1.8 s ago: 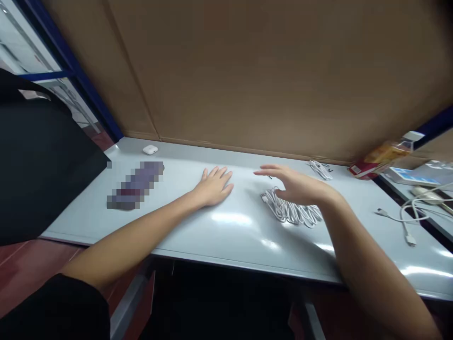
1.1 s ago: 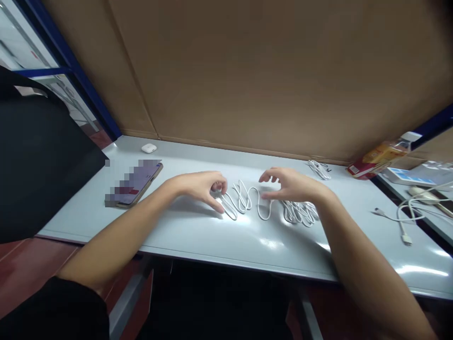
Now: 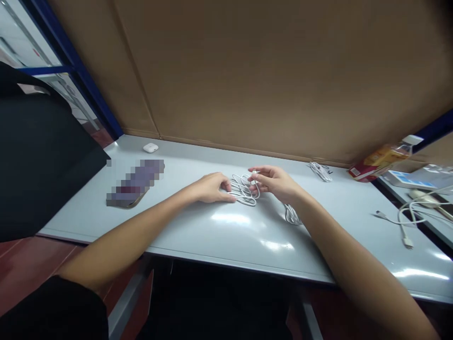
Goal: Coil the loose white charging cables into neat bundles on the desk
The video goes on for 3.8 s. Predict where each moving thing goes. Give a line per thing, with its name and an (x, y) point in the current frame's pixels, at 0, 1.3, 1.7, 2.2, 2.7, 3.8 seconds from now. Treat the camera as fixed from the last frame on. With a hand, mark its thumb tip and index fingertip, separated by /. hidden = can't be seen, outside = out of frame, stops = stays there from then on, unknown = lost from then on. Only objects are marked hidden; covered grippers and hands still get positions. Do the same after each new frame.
left hand: (236, 200)/(228, 193) (237, 183)/(233, 173) (243, 183)/(241, 177) (244, 186)/(244, 185) (212, 157)/(213, 156) unknown
right hand: (251, 175)/(248, 172) (249, 178)/(245, 175) (246, 186)/(243, 181) (244, 186)/(245, 185) (271, 173)/(267, 168) (242, 185)/(248, 191)

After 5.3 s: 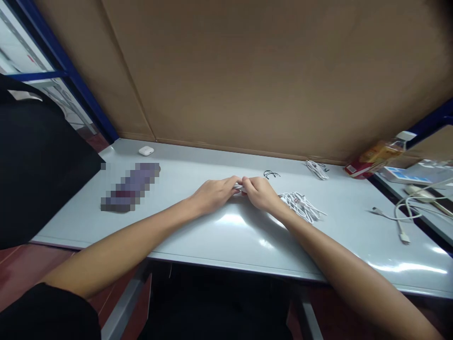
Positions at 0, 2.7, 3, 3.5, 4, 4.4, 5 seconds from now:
white charging cable: (239, 188) (235, 177) (242, 191) (244, 197) (241, 174) stops
black twist tie: (270, 174) (233, 186) (236, 191) (241, 190) (235, 179) hidden hidden
right hand: (244, 178)/(251, 194) (240, 179)/(242, 182) (246, 181)/(243, 178) (248, 187)/(247, 186) (236, 185)/(238, 187) (234, 186)/(232, 186) (233, 187)/(233, 193)

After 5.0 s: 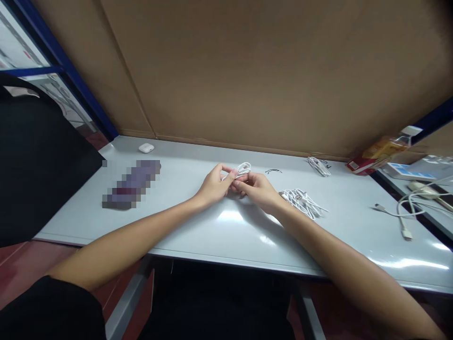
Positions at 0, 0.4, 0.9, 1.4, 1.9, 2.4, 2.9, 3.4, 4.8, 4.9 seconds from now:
white charging cable: (239, 172) (236, 176) (230, 189) (243, 173) (239, 187) (241, 187) (242, 173) (241, 179) (223, 161) (223, 161)
black twist tie: hidden hidden (234, 181) (245, 172) (237, 182) (240, 179) (243, 174) (242, 183) (221, 165) (221, 165)
left hand: (239, 171)/(233, 174) (243, 182)/(244, 171) (237, 168)/(232, 180) (238, 170)/(246, 188) (233, 177)/(245, 174) (238, 181)/(241, 177) (243, 176)/(239, 173) (238, 193)/(240, 187) (239, 195)/(243, 190) (239, 194)/(244, 191)
right hand: (233, 184)/(233, 190) (243, 179)/(243, 183) (238, 183)/(238, 191) (248, 174)/(247, 181) (242, 182)/(241, 190) (243, 181)/(243, 188) (247, 176)/(245, 182) (249, 182)/(248, 186) (261, 188)/(253, 184) (261, 193)/(253, 188)

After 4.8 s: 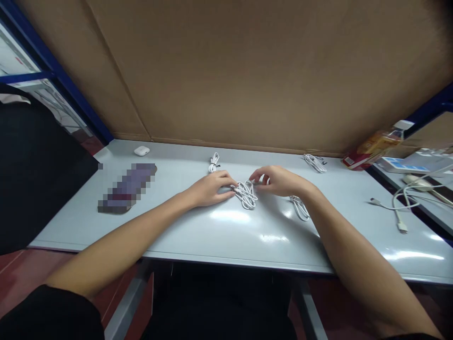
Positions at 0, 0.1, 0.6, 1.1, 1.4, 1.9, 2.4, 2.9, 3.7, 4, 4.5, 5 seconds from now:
white charging cable: (246, 194) (246, 195) (238, 192) (235, 183) (239, 189) (237, 186) (235, 185) (235, 187) (240, 188) (242, 189) (234, 188) (232, 184)
left hand: (235, 194)/(239, 189) (235, 194)/(240, 190) (236, 189)/(238, 191) (231, 172)/(232, 171) (226, 167)/(228, 162) (230, 179)/(232, 161) (236, 177)/(239, 183) (238, 185)/(244, 180) (214, 167)/(218, 161) (217, 172)/(219, 164) (231, 183)/(235, 183) (234, 192)/(238, 187)
right hand: (257, 187)/(249, 183) (257, 191)/(249, 187) (245, 189)/(241, 183) (248, 179)/(245, 164) (248, 175)/(244, 164) (245, 184)/(242, 170) (241, 181)/(244, 178) (241, 182)/(246, 181) (266, 181)/(257, 172) (265, 185)/(260, 178) (243, 187)/(249, 186) (240, 185)/(242, 181)

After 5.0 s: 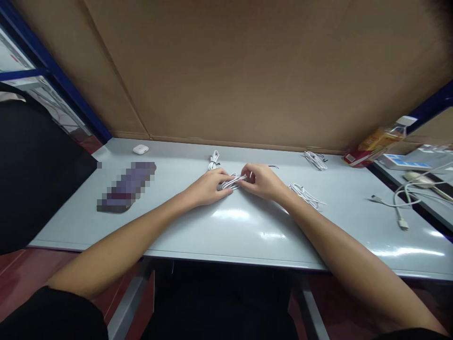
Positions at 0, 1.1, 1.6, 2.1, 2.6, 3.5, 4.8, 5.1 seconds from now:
white charging cable: (232, 182) (231, 180) (233, 180) (232, 187) (234, 183) (238, 175) (237, 170) (242, 174)
left hand: (234, 191)/(238, 185) (223, 184)/(232, 181) (228, 180)/(236, 172) (231, 186)/(226, 191) (237, 186)/(232, 189) (234, 181)/(226, 189) (230, 173)/(234, 175) (229, 178)/(235, 177)
right hand: (240, 183)/(242, 179) (234, 182)/(239, 187) (233, 187)/(237, 188) (232, 181)/(241, 194) (236, 174)/(245, 192) (273, 162)/(277, 166) (231, 179)/(228, 183) (229, 173)/(228, 182)

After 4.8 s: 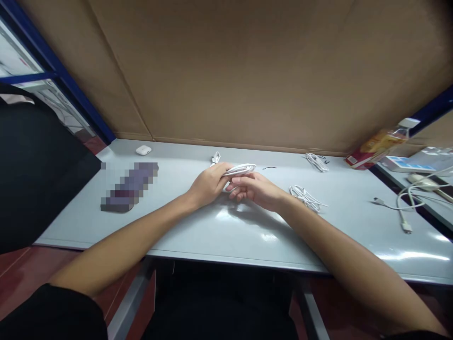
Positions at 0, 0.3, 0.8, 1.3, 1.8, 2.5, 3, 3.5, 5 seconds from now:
left hand: (230, 174)/(235, 176) (229, 179)/(235, 178) (233, 183)/(246, 176) (234, 177)/(245, 172) (234, 181)/(246, 167) (233, 178)/(242, 166) (236, 184)/(241, 169) (235, 174)/(237, 170) (235, 190)/(239, 167)
right hand: (232, 180)/(229, 184) (229, 175)/(229, 184) (232, 181)/(240, 187) (237, 172)/(237, 183) (235, 181)/(240, 189) (236, 180)/(236, 184) (238, 179)/(239, 187) (236, 182)/(235, 189) (241, 177)/(243, 184)

